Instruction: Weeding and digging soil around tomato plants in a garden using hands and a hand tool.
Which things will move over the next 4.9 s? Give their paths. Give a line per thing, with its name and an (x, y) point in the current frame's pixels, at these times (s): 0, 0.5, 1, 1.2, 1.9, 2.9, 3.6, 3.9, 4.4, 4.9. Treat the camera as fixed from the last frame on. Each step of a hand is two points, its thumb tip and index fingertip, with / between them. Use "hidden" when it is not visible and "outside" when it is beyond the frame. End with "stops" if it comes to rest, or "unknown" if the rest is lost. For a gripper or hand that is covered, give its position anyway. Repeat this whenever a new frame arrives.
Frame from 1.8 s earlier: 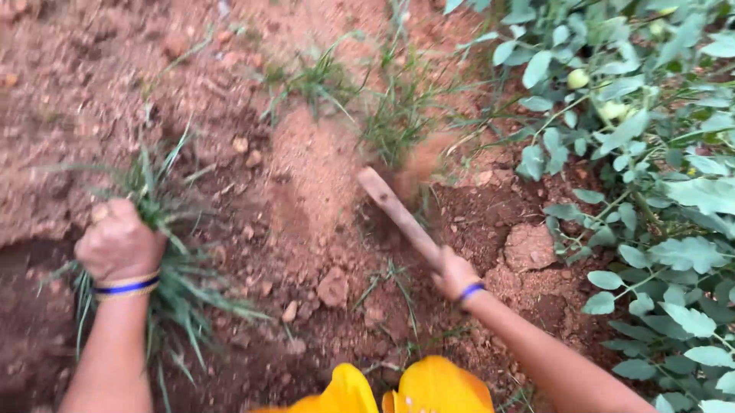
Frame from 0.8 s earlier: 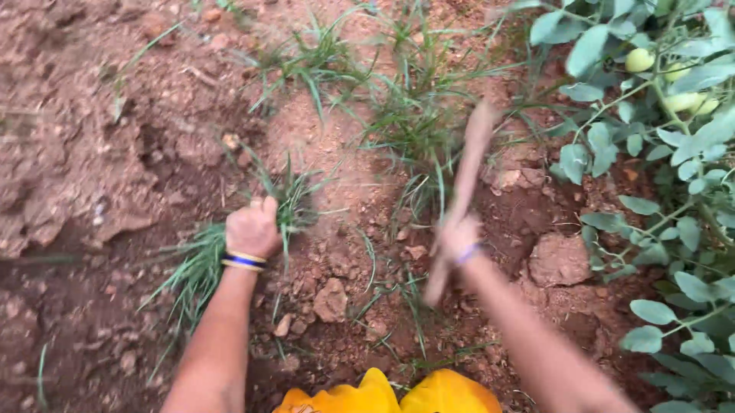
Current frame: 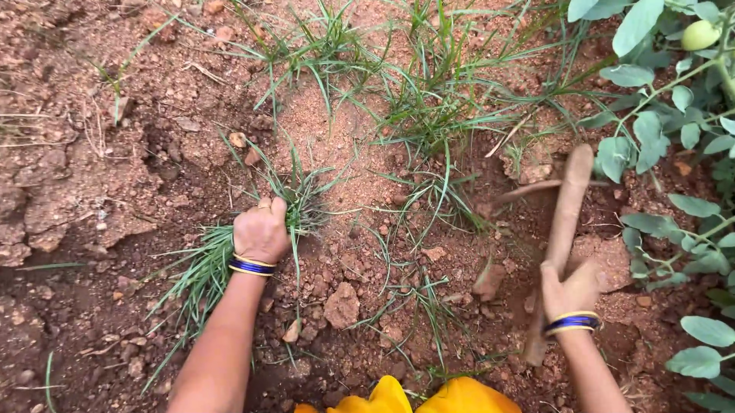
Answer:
handful of green grass weeds: (448, 197) (440, 206) (437, 195) (430, 206) (396, 235) (403, 217) (406, 222) (443, 188) (443, 199) (421, 193)
right hand: (554, 261)/(576, 258) (442, 200)/(445, 209) (429, 174)/(447, 184) (435, 180)/(437, 194) (384, 192)/(380, 176) (393, 199)/(387, 187) (399, 204)/(400, 190) (429, 162)/(433, 164) (433, 168)/(442, 174) (416, 156)/(422, 145)

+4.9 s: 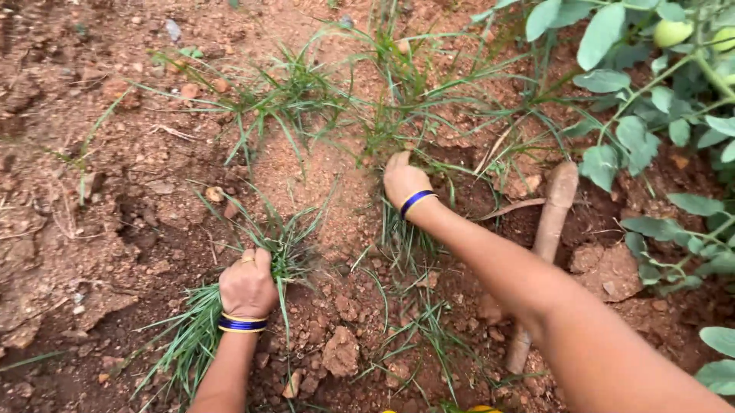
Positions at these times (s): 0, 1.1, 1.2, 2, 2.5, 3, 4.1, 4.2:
large bunch of long grass weeds: (239, 289) (238, 280) (239, 282) (243, 269) (241, 269) (241, 281) stops
handful of green grass weeds: (405, 212) (428, 209) (423, 214) (455, 250) (482, 216) (506, 198) (426, 286) (417, 268)
right hand: (396, 174)/(400, 162) (432, 162)/(434, 164) (420, 181)/(428, 183) (464, 216)/(460, 211) (484, 191)/(486, 192) (519, 151)/(521, 154) (405, 265)/(388, 257) (390, 240)/(379, 230)

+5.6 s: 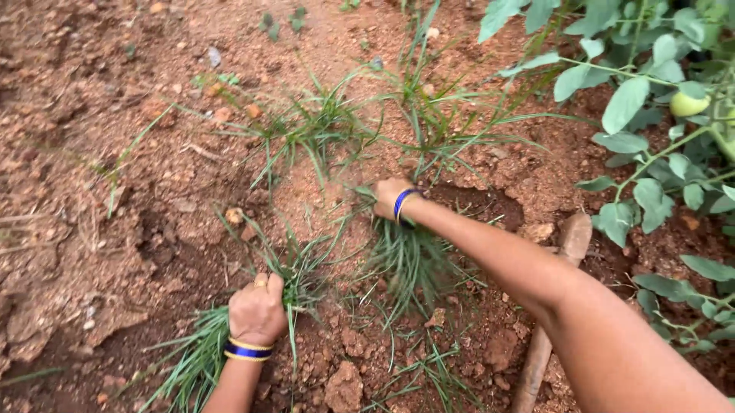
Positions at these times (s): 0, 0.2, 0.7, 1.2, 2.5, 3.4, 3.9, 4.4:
handful of green grass weeds: (402, 239) (401, 269) (443, 217) (444, 197) (463, 209) (441, 240) (479, 186) (452, 232)
right hand: (380, 206)/(387, 201) (373, 235)/(385, 220) (418, 186)/(420, 184) (436, 143)/(440, 142) (450, 154)/(454, 153) (426, 196)/(429, 192) (491, 139)/(494, 141) (438, 199)/(440, 194)

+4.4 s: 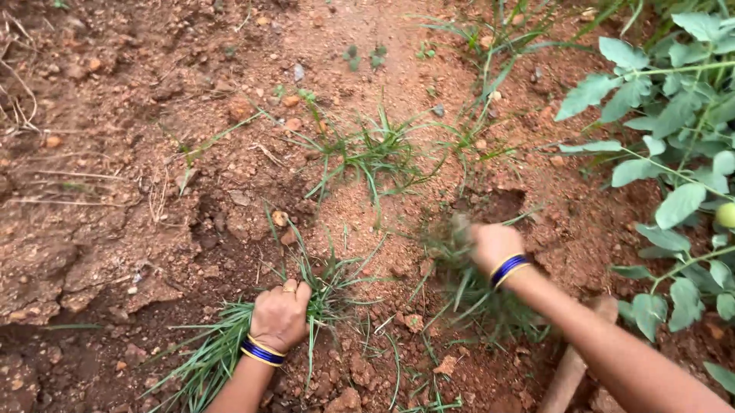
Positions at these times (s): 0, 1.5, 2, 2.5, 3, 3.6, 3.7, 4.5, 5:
large bunch of long grass weeds: (270, 313) (267, 321) (266, 322) stops
handful of green grass weeds: (480, 273) (417, 256) (412, 253) (409, 218) (411, 220) (386, 223) (384, 221) (384, 214) (396, 208)
left hand: (297, 305)/(300, 294) (293, 310)/(297, 303) (298, 317)/(299, 303) (299, 317)/(301, 304) (298, 317)/(298, 301) (301, 321)/(301, 301) (304, 323)/(301, 303) (299, 320)/(301, 301) (297, 324)/(297, 306)
right hand: (472, 237)/(475, 232) (396, 228)/(394, 216) (393, 226)/(397, 225) (380, 183)/(386, 187) (389, 175)/(393, 175) (350, 196)/(354, 189) (350, 189)/(354, 184) (365, 175)/(366, 171) (379, 173)/(385, 172)

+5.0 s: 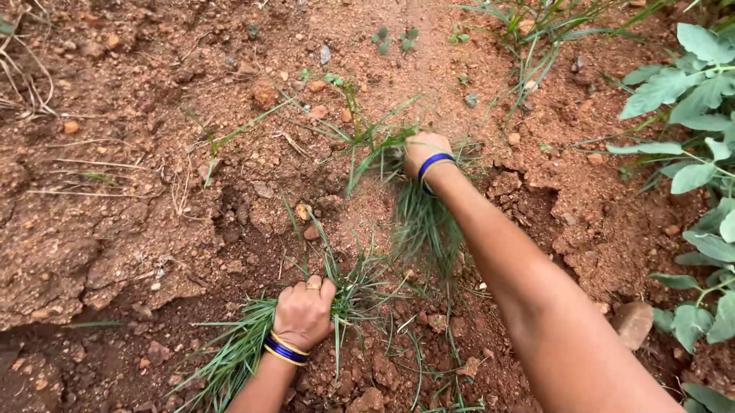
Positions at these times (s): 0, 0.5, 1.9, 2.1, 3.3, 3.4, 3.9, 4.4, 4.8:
wooden-handled hand hoe: (620, 342) (620, 342) (620, 342) (620, 342) (575, 360) (539, 249) (421, 262) (358, 190) (501, 247)
large bunch of long grass weeds: (293, 312) (295, 311) (290, 313) (287, 307) (104, 332) (102, 328) (108, 323) (67, 343) (146, 314)
handful of green grass weeds: (425, 195) (400, 204) (392, 243) (415, 306) hidden hidden hidden hidden hidden
left hand: (322, 309)/(323, 292) (330, 311)/(327, 287) (325, 304)/(322, 286) (327, 290)/(324, 277) (122, 292)/(104, 265) (126, 293)/(107, 270) (136, 291)/(116, 265) (96, 301)/(87, 279) (147, 263)/(146, 252)
right hand: (409, 158)/(415, 157) (366, 159)/(370, 151) (388, 220)/(400, 215) (411, 298)/(425, 284) (529, 363)/(579, 315) (482, 282)/(538, 229) (403, 284)/(410, 277) (344, 209)/(355, 203) (481, 239)/(494, 244)

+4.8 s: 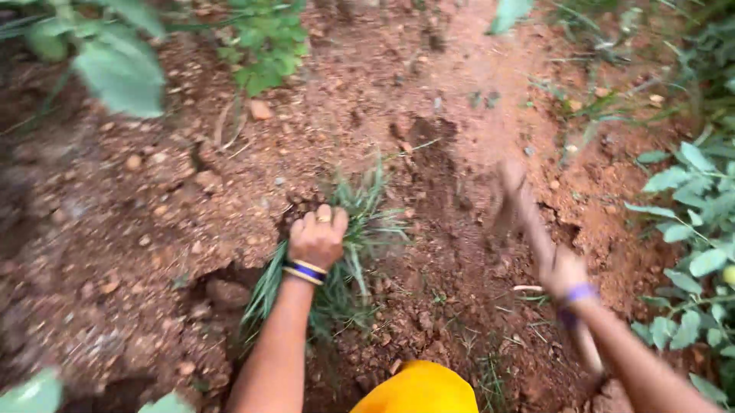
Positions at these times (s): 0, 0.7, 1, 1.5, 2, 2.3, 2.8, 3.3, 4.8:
wooden-handled hand hoe: (549, 264) (556, 207) (545, 245) (482, 75) (492, 124) (506, 129) (490, 163) (410, 130) (297, 160)
large bunch of long grass weeds: (324, 258) (322, 248) (295, 249) (298, 257) (233, 191) (235, 185) (236, 195) (233, 200) (99, 349)
left hand: (331, 221)/(332, 213) (331, 212)/(332, 206) (308, 216)/(307, 215) (320, 238)/(304, 215) (260, 171)/(239, 137) (258, 161)/(240, 132) (253, 157)/(241, 136) (254, 171)/(237, 145) (104, 343)/(91, 302)
right hand: (541, 253)/(547, 259) (559, 223)/(561, 213) (549, 265)/(558, 255) (472, 101)/(483, 97) (485, 142)/(490, 140) (500, 134)/(507, 131) (489, 160)/(496, 165) (392, 140)/(396, 139) (276, 164)/(281, 168)

